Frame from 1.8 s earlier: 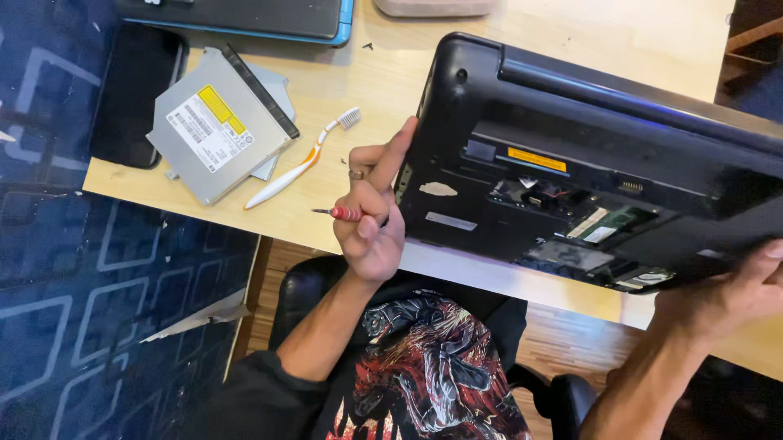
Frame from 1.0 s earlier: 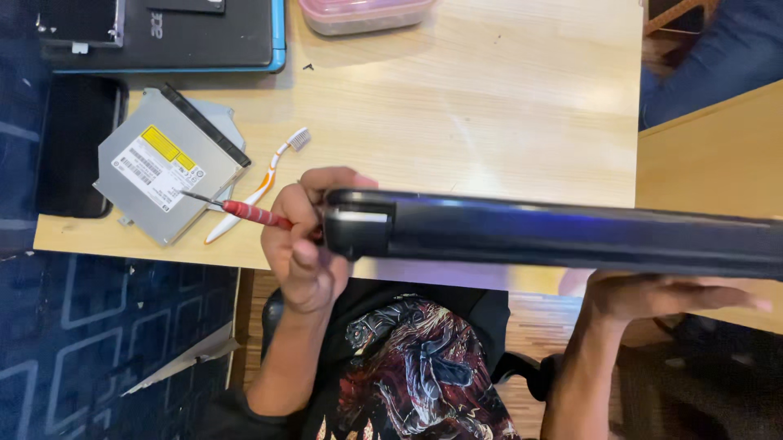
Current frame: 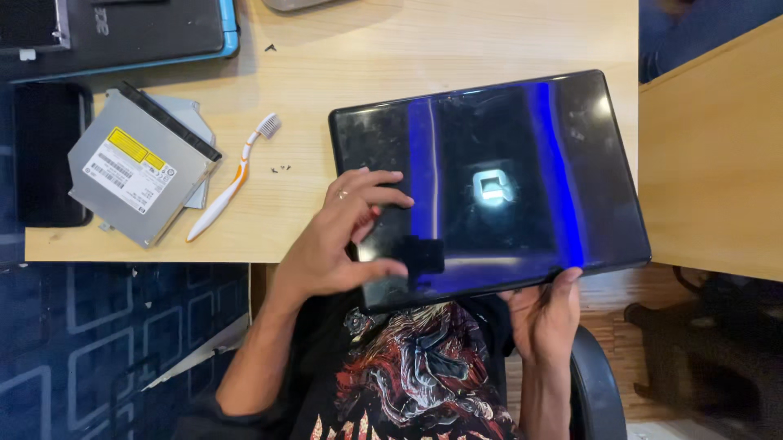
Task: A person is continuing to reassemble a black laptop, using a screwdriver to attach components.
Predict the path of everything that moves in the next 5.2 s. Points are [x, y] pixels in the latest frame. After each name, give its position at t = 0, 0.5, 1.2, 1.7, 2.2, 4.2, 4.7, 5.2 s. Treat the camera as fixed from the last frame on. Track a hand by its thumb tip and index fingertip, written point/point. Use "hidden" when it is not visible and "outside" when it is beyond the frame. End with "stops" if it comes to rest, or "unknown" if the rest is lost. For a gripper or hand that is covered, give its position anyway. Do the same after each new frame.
black laptop: [489, 189] [488, 192] [488, 201] [503, 182] [504, 171] [507, 125] [503, 123] [501, 121]
red screwdriver: [373, 211] [447, 308] [443, 99] [412, 152] [477, 257] hidden [465, 50] [404, 38]
left hand: [413, 284]/[368, 253] [432, 312]/[415, 296] [447, 162]/[414, 135] [437, 212]/[391, 197] [493, 296]/[465, 303] unknown
right hand: [581, 272]/[551, 236] [529, 301]/[531, 285] [516, 300]/[509, 292] [583, 181]/[576, 202] [502, 76]/[522, 96] [570, 287]/[627, 239] [606, 143]/[650, 114] [608, 140]/[649, 118]

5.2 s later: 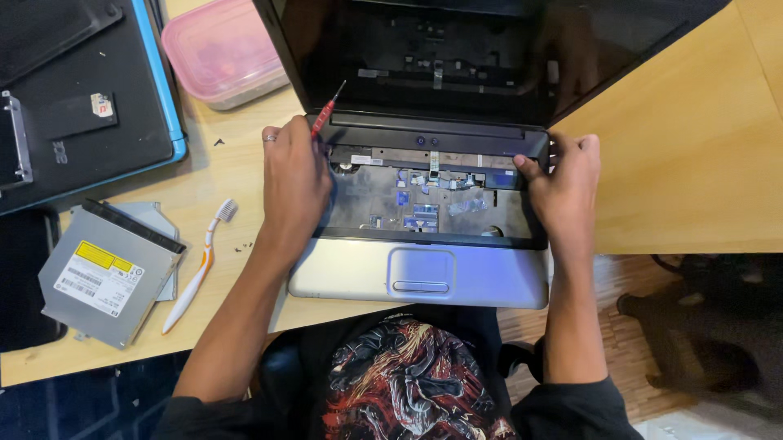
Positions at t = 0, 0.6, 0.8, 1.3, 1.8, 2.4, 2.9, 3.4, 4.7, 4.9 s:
red screwdriver: [323, 117] [299, 117] [264, 112] [232, 123] [223, 154] [238, 130] [198, 176] [191, 245] [191, 243] [204, 245]
black plastic keyboard frame: [426, 186] [426, 181] [426, 176] [434, 188] [447, 151] [438, 143] [411, 182] [486, 233] [471, 223] [470, 223]
left hand: [312, 160]/[311, 153] [304, 145]/[292, 141] [299, 141]/[281, 145] [281, 172]/[244, 176] [287, 151]/[244, 196] [292, 152]/[249, 181] [241, 198]/[201, 224] [229, 253]/[222, 245] [184, 258]/[182, 260] [201, 253]/[195, 257]
right hand: [521, 166]/[549, 142] [534, 161]/[568, 127] [549, 158]/[581, 120] [564, 175]/[551, 151] [628, 169]/[537, 198] [576, 171]/[558, 237] [564, 169]/[547, 189] [597, 163]/[570, 154] [572, 168]/[569, 149] [568, 172]/[562, 147]

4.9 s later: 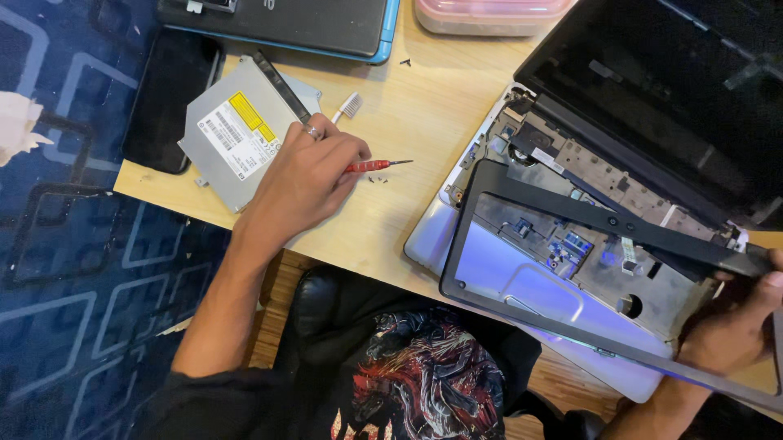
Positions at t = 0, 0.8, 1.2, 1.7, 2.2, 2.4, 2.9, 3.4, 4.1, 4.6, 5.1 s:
red screwdriver: [369, 165] [386, 158] [354, 154] [396, 145] [413, 181] [447, 222] [430, 198] [468, 222] [474, 202] [479, 211] [488, 216]
black plastic keyboard frame: [614, 279] [618, 279] [616, 278] [617, 276] [613, 280] [611, 280] [638, 286] [636, 272] [594, 258] [611, 269] [617, 270]
left hand: [361, 171]/[358, 173] [368, 160]/[362, 167] [335, 160]/[343, 162] [372, 155]/[368, 159] [415, 190]/[394, 205] [471, 250]/[442, 248] [472, 245]/[425, 248] [475, 233]/[475, 213] [453, 227]/[459, 233] [483, 222]/[469, 253] [491, 224]/[474, 253]
right hand: [777, 292]/[773, 260] [781, 287]/[775, 266] [782, 288]/[774, 265] [782, 287]/[775, 266] outside/[778, 266] outside/[781, 269] outside outside [737, 316]/[763, 277] unknown

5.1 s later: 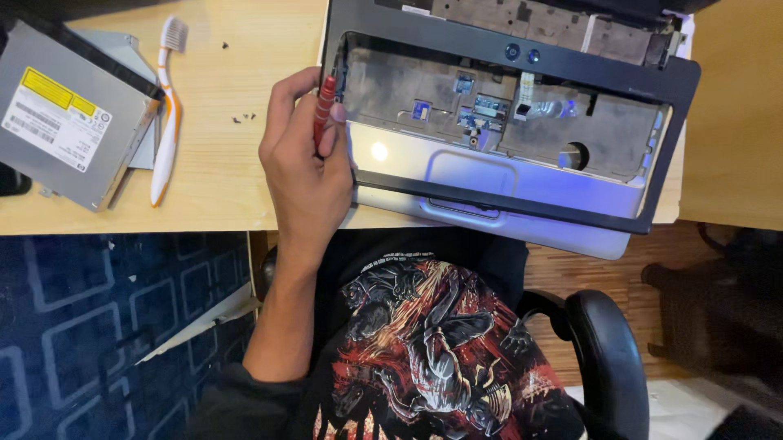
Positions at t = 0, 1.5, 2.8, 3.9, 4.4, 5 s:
red screwdriver: [324, 106] [316, 114] [307, 114] [243, 68] outside outside
black plastic keyboard frame: [502, 116] [502, 118] [622, 111] hidden hidden [657, 83]
left hand: [332, 116]/[332, 161] [347, 107]/[337, 156] [400, 110]/[362, 158] [218, 109]/[225, 107] [264, 10]/[242, 5] [178, 82]/[148, 83]
right hand: [728, 230]/[725, 211] [714, 173]/[740, 127] outside unknown

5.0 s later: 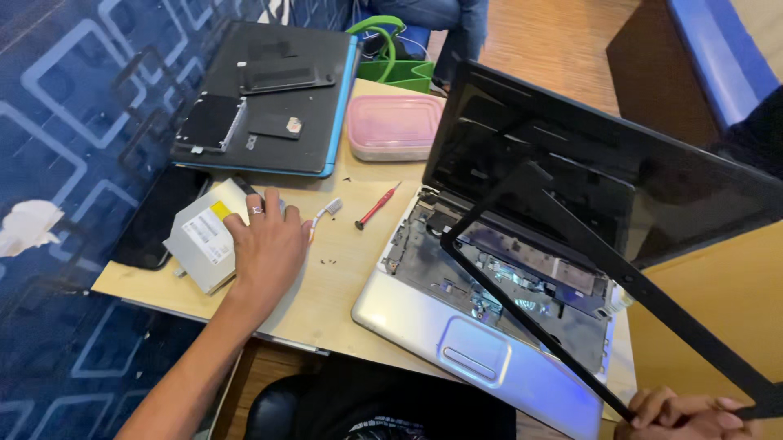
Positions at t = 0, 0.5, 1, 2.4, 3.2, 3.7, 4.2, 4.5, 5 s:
white and orange toothbrush: [312, 229] [310, 215] [403, 216] [517, 313] [517, 309] [488, 286] [434, 255] [431, 258] [428, 264]
black plastic keyboard frame: [599, 306] [596, 300] [509, 343] [488, 331] [500, 330] [480, 335] [483, 341] [483, 341] [488, 350]
left hand: [309, 233]/[292, 229] [309, 230]/[292, 226] [403, 233]/[412, 222] [499, 323]/[513, 301] [480, 322]/[507, 316] [450, 315]/[480, 302] [418, 303]/[439, 275] [403, 296]/[422, 265] [393, 282]/[411, 261]
right hand: [728, 424]/[706, 412] [730, 414]/[706, 412] outside [604, 338]/[616, 356] [606, 339]/[617, 359] [596, 350]/[617, 374] stops

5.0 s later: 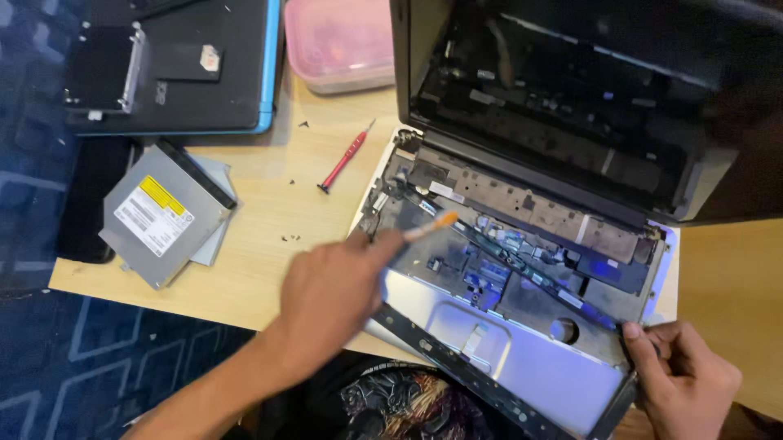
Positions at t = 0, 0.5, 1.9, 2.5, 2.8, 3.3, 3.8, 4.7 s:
white and orange toothbrush: [404, 236] [394, 254] [326, 253] [327, 304] [324, 326] [314, 326] [354, 360] [336, 328]
black plastic keyboard frame: [489, 318] [494, 319] [507, 313] [491, 309] [490, 305] [496, 302] [510, 310] [529, 341]
left hand: [359, 265]/[381, 235] [352, 284]/[372, 247] [313, 273]/[308, 272] [286, 321]/[313, 305] [273, 344]/[315, 321] [264, 345]/[304, 322] [298, 381]/[334, 348] [322, 355]/[330, 339]
right hand: [630, 331]/[647, 361] [631, 328]/[649, 362] [667, 306]/[680, 315] [378, 315]/[378, 230] [390, 295]/[373, 240] [399, 281]/[379, 238] [401, 281]/[383, 238] [595, 319]/[612, 270]

